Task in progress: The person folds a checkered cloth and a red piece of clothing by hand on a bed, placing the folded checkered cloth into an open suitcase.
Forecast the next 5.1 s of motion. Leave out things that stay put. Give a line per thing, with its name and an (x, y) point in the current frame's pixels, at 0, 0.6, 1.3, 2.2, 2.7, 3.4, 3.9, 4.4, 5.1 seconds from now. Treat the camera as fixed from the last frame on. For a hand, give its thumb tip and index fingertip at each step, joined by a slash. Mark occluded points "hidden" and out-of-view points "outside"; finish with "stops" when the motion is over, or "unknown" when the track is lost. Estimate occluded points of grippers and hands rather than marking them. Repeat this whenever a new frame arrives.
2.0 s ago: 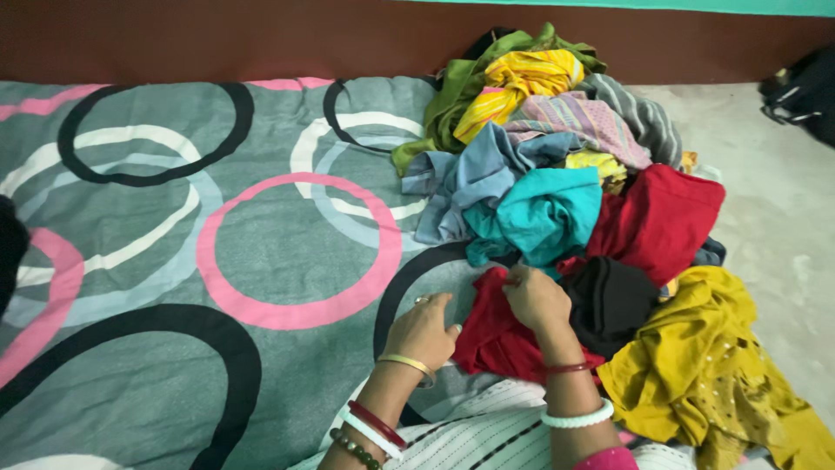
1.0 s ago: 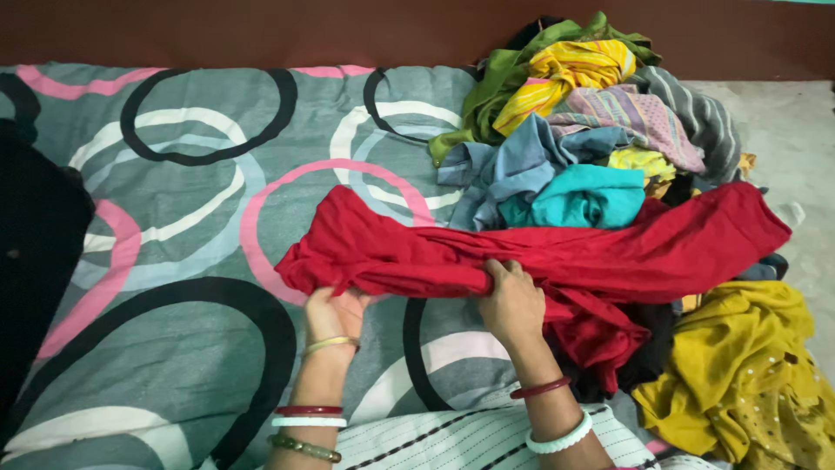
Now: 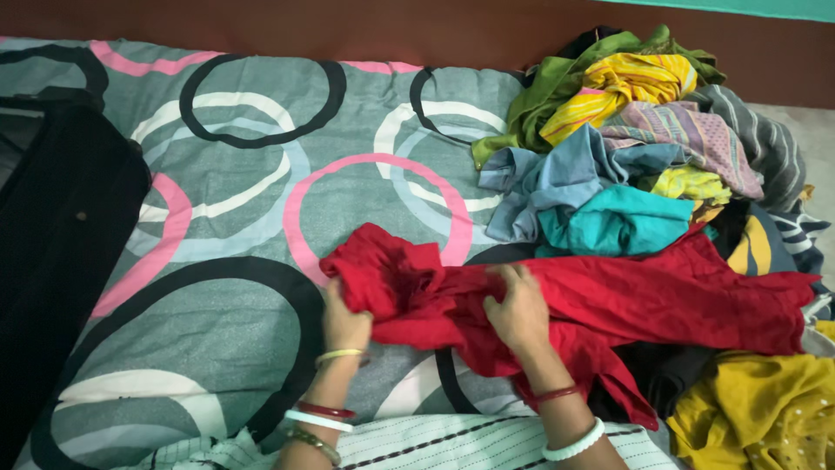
red garment: (561, 303) (538, 311) (536, 313) (468, 287) (405, 302) (400, 297) (395, 298) (400, 319) (369, 270)
black and white checkered cloth: hidden (752, 333) (752, 333) (566, 329) (485, 341) (492, 314) (444, 304) (442, 303) (499, 307)
left hand: (364, 312)/(340, 276) (422, 301)/(396, 279) (440, 339)/(413, 274) (412, 334)/(397, 267) (331, 293)/(315, 281) (379, 289)/(376, 286) (405, 308)/(344, 280) (404, 305)/(358, 259) (411, 339)/(388, 281)
right hand: (492, 300)/(490, 274) (478, 274)/(474, 284) (454, 298)/(451, 291) (424, 314)/(424, 306) (470, 310)/(506, 277) (428, 339)/(407, 320) (458, 301)/(466, 283) (455, 293)/(462, 280) (584, 237)/(561, 225)

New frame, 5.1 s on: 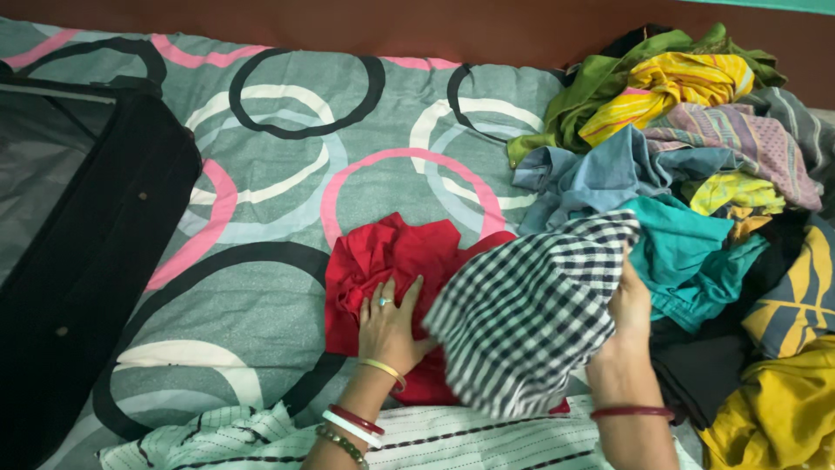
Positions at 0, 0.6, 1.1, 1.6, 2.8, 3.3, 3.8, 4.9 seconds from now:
red garment: (398, 268) (446, 371) stops
black and white checkered cloth: (528, 313) (476, 301) (466, 273) (461, 284) (498, 279) (453, 283) (442, 280) (445, 300)
left hand: (436, 338)/(415, 279) (422, 289)/(431, 281) (421, 280)/(427, 271) (418, 283)/(422, 272) (323, 243)/(335, 204) (334, 230)/(339, 217) (338, 228)/(349, 224) (334, 260)/(339, 250)
right hand: (623, 246)/(598, 232) (538, 266)/(533, 252) (440, 321)/(460, 306) (479, 291)/(475, 296) (681, 223)/(652, 217) (591, 243)/(587, 218) (594, 239)/(585, 227) (598, 242)/(587, 234)

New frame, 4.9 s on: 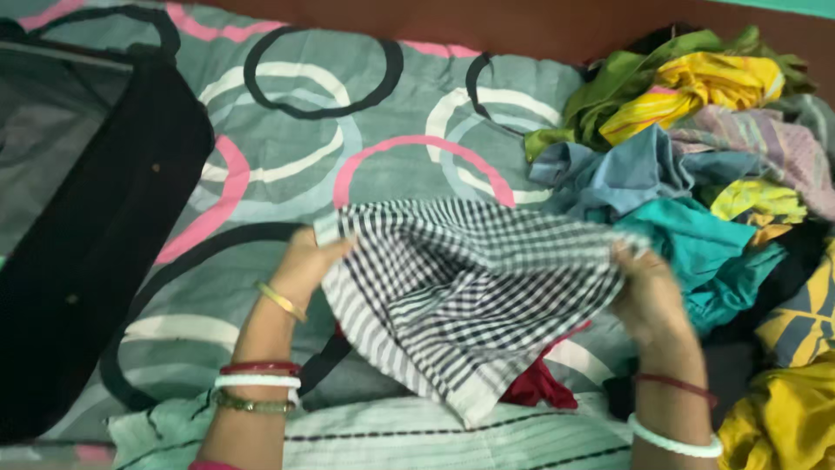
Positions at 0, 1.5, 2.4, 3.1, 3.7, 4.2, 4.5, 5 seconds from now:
black and white checkered cloth: (463, 290) (493, 273) (465, 252) (467, 259) (486, 237) (488, 270) stops
left hand: (354, 243)/(360, 234) (328, 193)/(337, 195) (276, 164)/(289, 158) (265, 171)/(277, 170) (230, 148)/(246, 141) (339, 183)/(352, 185) (334, 196)/(325, 175) (275, 205)/(285, 214)
right hand: (621, 241)/(609, 232) (731, 245)/(714, 233) (732, 249)/(727, 245) (736, 240)/(726, 224) (821, 226)/(793, 193) (696, 223)/(694, 220) (688, 230)/(692, 227) (724, 240)/(722, 244)

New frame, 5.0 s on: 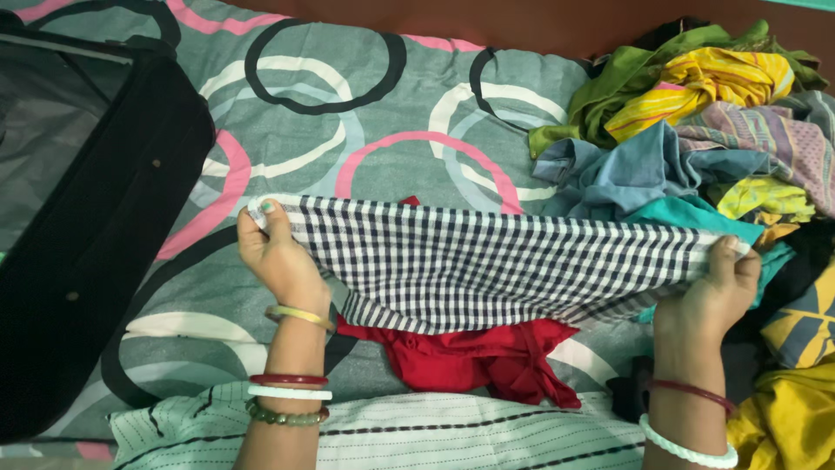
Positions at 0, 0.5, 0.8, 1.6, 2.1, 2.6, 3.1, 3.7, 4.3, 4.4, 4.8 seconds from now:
red garment: (463, 358) (463, 358) (463, 358) (463, 358) (463, 358) (463, 358) (463, 358) (463, 358) (503, 301) (504, 301) (494, 314)
black and white checkered cloth: (483, 268) (486, 249) (477, 303) (463, 287) (455, 287) (458, 285) (453, 279) (420, 267) (398, 280) (399, 280) (405, 280)
left hand: (272, 203)/(282, 211) (201, 160)/(213, 169) (288, 162)/(280, 159) (331, 226)/(303, 199) (334, 249)/(335, 243) (450, 266)/(418, 218) (453, 269)/(447, 256) (358, 235)/(364, 244) (346, 260)/(308, 256) (351, 259)/(311, 261) (366, 257)/(359, 255)
right hand: (729, 238)/(727, 242) (814, 236)/(808, 232) (694, 202)/(699, 204) (610, 242)/(634, 220) (592, 272)/(594, 267) (581, 275)/(583, 266) (531, 206)/(529, 191) (358, 268)/(355, 238) (508, 260)/(562, 249) (493, 266)/(547, 254) (465, 281)/(468, 281)

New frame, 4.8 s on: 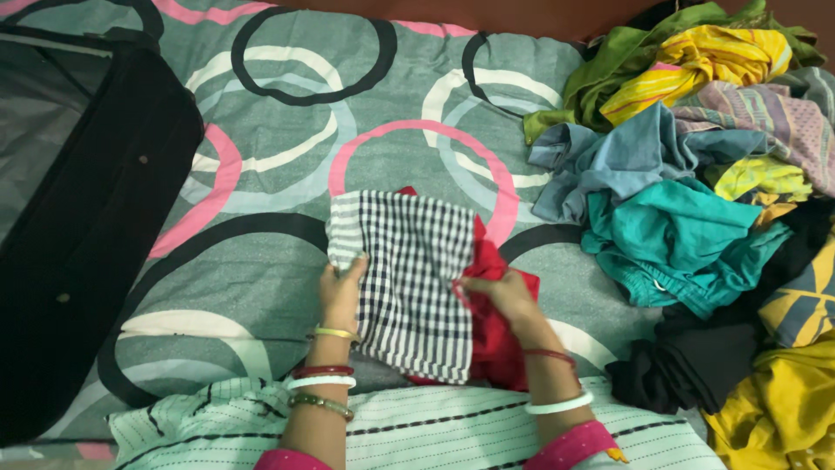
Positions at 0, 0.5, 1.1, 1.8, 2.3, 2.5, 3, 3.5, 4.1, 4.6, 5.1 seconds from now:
red garment: (493, 316) (657, 271) (697, 265) stops
black and white checkered cloth: (402, 281) (428, 268) (425, 294) (447, 274) (450, 282) (455, 275) (452, 277) (463, 286) (453, 299) (448, 299) (444, 296)
left hand: (361, 258)/(354, 256) (366, 254)/(367, 247) (385, 270)/(385, 267) (383, 260)/(359, 217) (391, 279)/(394, 235) (394, 279)/(397, 233) (381, 276)/(388, 236) (381, 268)/(380, 256) (382, 282)/(375, 289) (397, 299)/(373, 327) (386, 287)/(385, 285)
right hand: (462, 281)/(466, 280) (717, 247)/(724, 238) (601, 260)/(607, 274) (525, 268)/(535, 254) (526, 282)/(530, 236) (528, 286)/(541, 228) (525, 283)/(527, 237) (554, 262)/(550, 259) (504, 293)/(517, 302) (512, 287)/(498, 290) (509, 290)/(501, 292)

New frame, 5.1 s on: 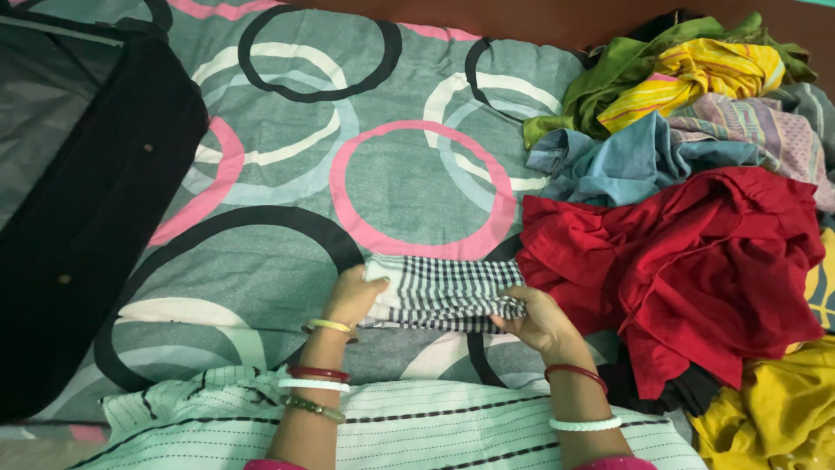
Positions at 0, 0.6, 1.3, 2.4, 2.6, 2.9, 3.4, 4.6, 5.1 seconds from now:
black and white checkered cloth: (444, 294) (447, 294) (451, 287) (458, 286) (476, 323) (467, 300) (445, 280) (455, 285) (464, 282)
left hand: (387, 283)/(385, 282) (401, 294)/(367, 286) (408, 306)/(380, 246) (434, 276)/(438, 254) (435, 276)/(444, 272) (432, 270)/(442, 256) (416, 253)/(425, 240) (406, 251)/(434, 258) (432, 272)/(440, 269)
right hand: (507, 289)/(499, 291) (490, 294)/(518, 288) (496, 288)/(491, 275) (483, 288)/(481, 261) (503, 273)/(497, 277) (497, 276)/(499, 262) (473, 276)/(482, 271) (485, 263)/(478, 258) (495, 277)/(493, 256)

